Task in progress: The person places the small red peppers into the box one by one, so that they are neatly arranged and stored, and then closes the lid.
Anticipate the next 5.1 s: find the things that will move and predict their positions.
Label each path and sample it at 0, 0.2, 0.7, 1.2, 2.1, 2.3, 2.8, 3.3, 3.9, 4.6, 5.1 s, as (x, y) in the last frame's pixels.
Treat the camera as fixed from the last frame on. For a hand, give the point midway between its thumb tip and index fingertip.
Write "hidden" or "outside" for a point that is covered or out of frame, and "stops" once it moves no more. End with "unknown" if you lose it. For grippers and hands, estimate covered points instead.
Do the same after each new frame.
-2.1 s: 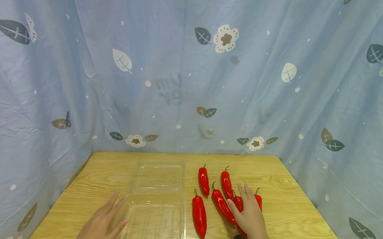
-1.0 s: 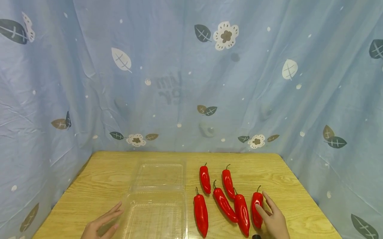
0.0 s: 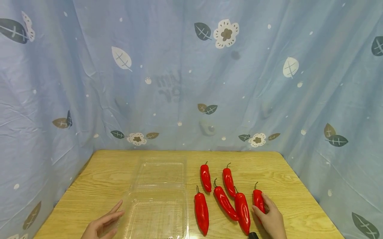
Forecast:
red pepper: (259, 206) (260, 206) (262, 205) (264, 203) (257, 199) (253, 198) (245, 198) (236, 195) (221, 194) (194, 197) (179, 200)
right hand: (260, 201) (261, 201) (265, 202) (266, 199) (258, 193) (254, 193) (245, 193) (237, 193) (221, 192) (194, 196) (179, 199)

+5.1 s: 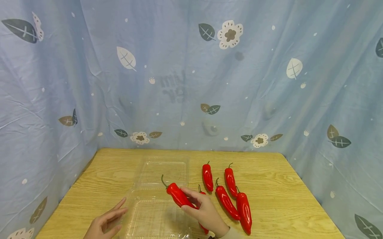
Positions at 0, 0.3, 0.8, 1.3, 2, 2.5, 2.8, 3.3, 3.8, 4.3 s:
red pepper: (181, 199) (170, 203) (160, 214) (158, 222) (156, 230) stops
right hand: (181, 198) (169, 203) (158, 214) (155, 224) (152, 234) (153, 234) (154, 233) (153, 224) (154, 216) (163, 209)

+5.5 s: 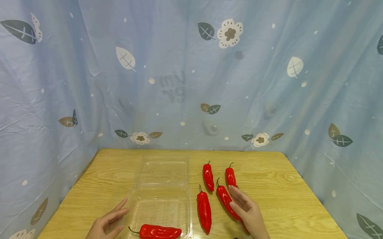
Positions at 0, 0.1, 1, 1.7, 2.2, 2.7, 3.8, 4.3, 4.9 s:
red pepper: (245, 214) (245, 214) (249, 212) (251, 212) (253, 212) (254, 212) (255, 208) (253, 206) (246, 204)
right hand: (232, 196) (236, 196) (248, 201) (250, 204) (254, 205) (256, 206) (257, 202) (253, 200) (246, 198)

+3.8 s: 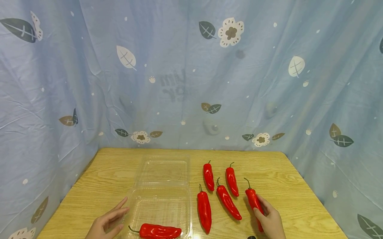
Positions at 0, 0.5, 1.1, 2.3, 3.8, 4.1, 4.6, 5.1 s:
red pepper: (256, 208) (253, 206) (246, 204) (224, 198) (186, 200) (182, 201) (176, 201) (170, 203)
right hand: (257, 202) (253, 200) (246, 198) (222, 193) (182, 198) (177, 200) (171, 201) (165, 202)

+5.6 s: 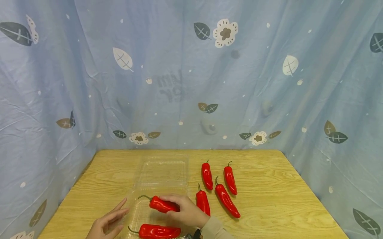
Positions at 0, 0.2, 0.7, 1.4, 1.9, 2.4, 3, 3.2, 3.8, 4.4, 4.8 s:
red pepper: (167, 206) (167, 208) (166, 213) (167, 216) stops
right hand: (162, 207) (161, 209) (161, 213) (160, 217) (160, 218) (160, 217) (160, 210) (161, 206) (182, 190) (218, 172) (233, 169)

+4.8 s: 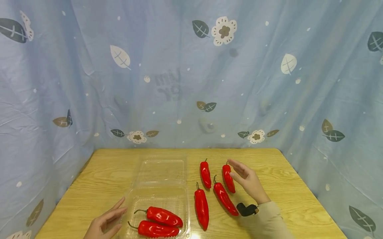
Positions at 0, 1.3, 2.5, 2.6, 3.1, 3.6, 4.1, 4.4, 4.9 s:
red pepper: (228, 179) (228, 178) (230, 176) (231, 175) (233, 172) (228, 168) (218, 167) (209, 168) (195, 170)
right hand: (231, 168) (229, 175) (234, 175) (235, 175) (236, 172) (231, 169) (221, 168) (212, 170) (198, 171)

